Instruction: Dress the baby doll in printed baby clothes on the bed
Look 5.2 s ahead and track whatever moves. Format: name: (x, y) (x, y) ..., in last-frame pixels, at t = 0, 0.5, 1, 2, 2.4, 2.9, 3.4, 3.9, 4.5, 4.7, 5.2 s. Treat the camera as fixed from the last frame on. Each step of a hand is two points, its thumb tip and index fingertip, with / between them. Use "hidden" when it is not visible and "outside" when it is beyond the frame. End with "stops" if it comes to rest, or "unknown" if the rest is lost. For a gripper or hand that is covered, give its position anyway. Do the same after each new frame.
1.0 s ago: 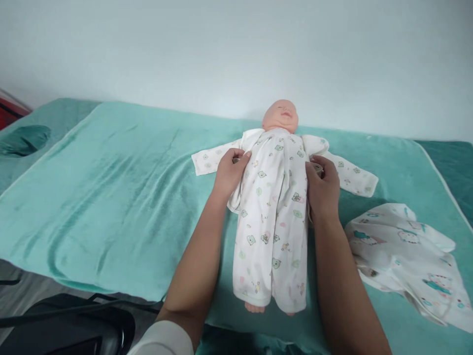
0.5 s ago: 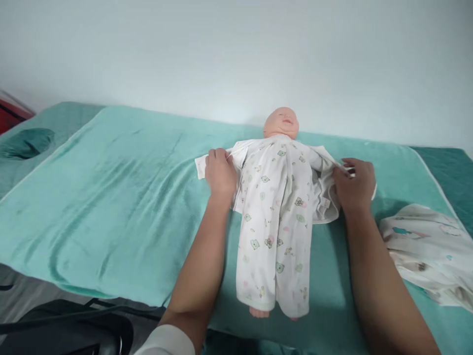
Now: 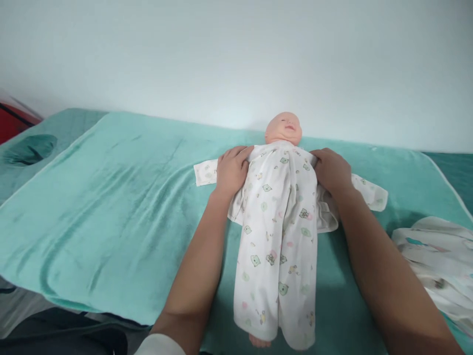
baby doll: (281, 168) (281, 168) (281, 168) (290, 179) (289, 182) (280, 182) (290, 175) (290, 175) (281, 166) (278, 164) (273, 159)
white baby shirt with green and pink print: (324, 202) (323, 195) (239, 190) (245, 188) (244, 190) (243, 192) (325, 194) (324, 204) (321, 200) stops
left hand: (242, 162)/(254, 148) (228, 160)/(238, 149) (232, 157)/(235, 151) (223, 163)/(229, 154) (226, 166)/(231, 152) (227, 167)/(231, 157) (236, 172)/(238, 155) (330, 174)/(327, 174) (322, 174)/(320, 173) (323, 175)/(321, 175) (317, 164)/(322, 160)
right hand: (320, 161)/(307, 156) (328, 152)/(316, 145) (243, 159)/(242, 156) (257, 157)/(255, 156) (251, 161)/(247, 156) (285, 155)/(277, 149) (339, 177)/(334, 159) (334, 172)/(328, 168) (341, 172)/(333, 168) (340, 171)/(333, 168) (353, 175)/(344, 167)

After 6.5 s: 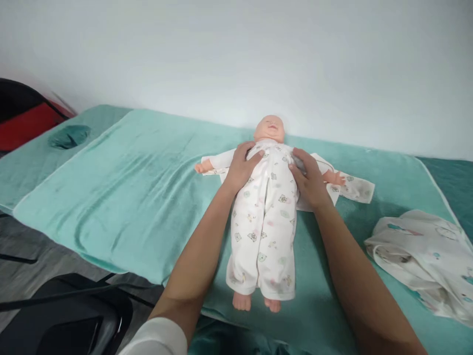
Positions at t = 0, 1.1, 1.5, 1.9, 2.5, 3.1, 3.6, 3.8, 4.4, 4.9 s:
white baby pants with green and pink print: (266, 217) (264, 230) (263, 236) (263, 236) (264, 226) (264, 230) (263, 233) (263, 234) (263, 239) (261, 240)
left hand: (262, 152)/(258, 145) (254, 166)/(247, 167) (243, 193)/(241, 196) (245, 195)/(242, 196) (250, 173)/(246, 176) (248, 201)/(244, 207) (247, 197)/(243, 200) (247, 202)/(243, 208) (243, 220)/(241, 223) (243, 219)/(241, 220)
right hand: (289, 164)/(291, 151) (292, 190)/(307, 202) (284, 199)/(301, 208) (288, 199)/(295, 200) (274, 203)/(286, 201) (286, 201)/(294, 209) (277, 221)/(286, 227) (279, 218)/(290, 226) (283, 226)/(284, 224) (268, 277)/(275, 236)

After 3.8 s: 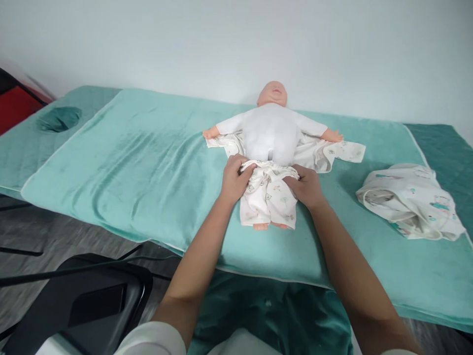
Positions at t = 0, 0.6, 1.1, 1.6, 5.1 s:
white baby pants with green and pink print: (268, 194) (269, 199) (267, 200) (268, 205) (212, 206)
left hand: (254, 164)/(250, 171) (252, 179)/(248, 184) (251, 179)/(248, 182) (264, 220)/(252, 208) (216, 172)/(214, 148)
right hand: (282, 177)/(292, 183) (286, 184)/(286, 183) (277, 219)/(280, 191) (273, 232)/(285, 198) (266, 132)/(271, 123)

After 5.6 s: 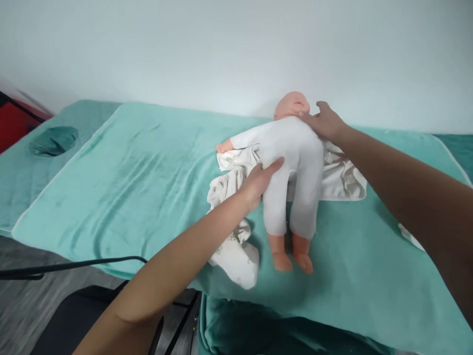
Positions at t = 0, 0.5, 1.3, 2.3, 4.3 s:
baby doll: (293, 153) (246, 135) (170, 136) stops
white baby shirt with green and pink print: (333, 176) (333, 176) (333, 176) (323, 258) outside
white baby pants with green and pink print: (233, 237) (233, 237) (233, 237) outside outside
left hand: (286, 157)/(285, 163) (225, 124)/(236, 137) (134, 139)/(131, 139) (286, 243)/(296, 229) outside
right hand: (298, 113)/(313, 104) (251, 96)/(264, 98) (214, 114)/(224, 110) (391, 344)/(355, 308) (291, 275)/(281, 255)

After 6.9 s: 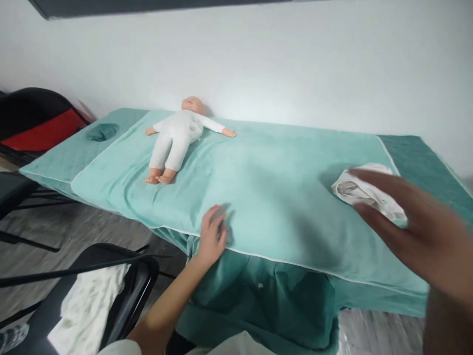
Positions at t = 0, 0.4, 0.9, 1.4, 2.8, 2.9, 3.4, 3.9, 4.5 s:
white baby shirt with teal print: (356, 187) (355, 182) (271, 164) (266, 164) (275, 173) stops
white baby pants with teal print: (377, 195) (372, 177) (315, 172) (305, 170) (352, 192) (394, 193) (371, 204) (371, 197) (345, 175)
left hand: (224, 225)/(227, 214) (280, 193)/(279, 181) (270, 170)/(264, 156) (260, 164)/(259, 161) (238, 159)/(252, 156) (240, 159)/(251, 156) stops
right hand: (359, 200)/(357, 179) (355, 191)/(370, 178) (280, 167)/(281, 152) (269, 174)/(265, 164) (380, 175)/(352, 163) (421, 173)/(405, 162) (361, 189)/(375, 182) (367, 201)/(376, 183) (346, 174)/(353, 160)

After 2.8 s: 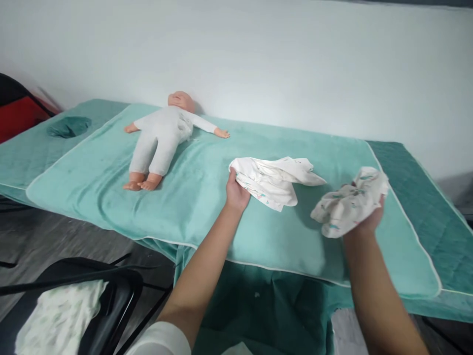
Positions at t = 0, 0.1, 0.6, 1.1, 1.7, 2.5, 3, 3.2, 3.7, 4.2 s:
white baby shirt with teal print: (272, 179) (273, 179) (273, 181) (274, 180) (274, 180) (274, 180) (276, 179) (279, 178) (281, 185) (285, 203)
white baby pants with teal print: (351, 202) (392, 204) (364, 211) (365, 205) (341, 182) (368, 196) (376, 198) (412, 264) stops
left hand: (234, 164)/(248, 161) (235, 164)/(247, 160) (239, 165)/(248, 162) (239, 164)/(249, 161) (239, 163)/(250, 161) (241, 164)/(250, 161) (253, 158)/(252, 158) (283, 158)/(274, 161) (259, 142)/(272, 136) (253, 144)/(260, 149)
right hand: (378, 185)/(350, 171) (418, 186)/(400, 172) (354, 196)/(367, 188) (360, 208)/(368, 190) (341, 180)/(346, 166) (363, 199)/(373, 183) (360, 195)/(381, 177) (321, 185)/(328, 158) (290, 159)/(294, 157) (313, 149)/(303, 147)

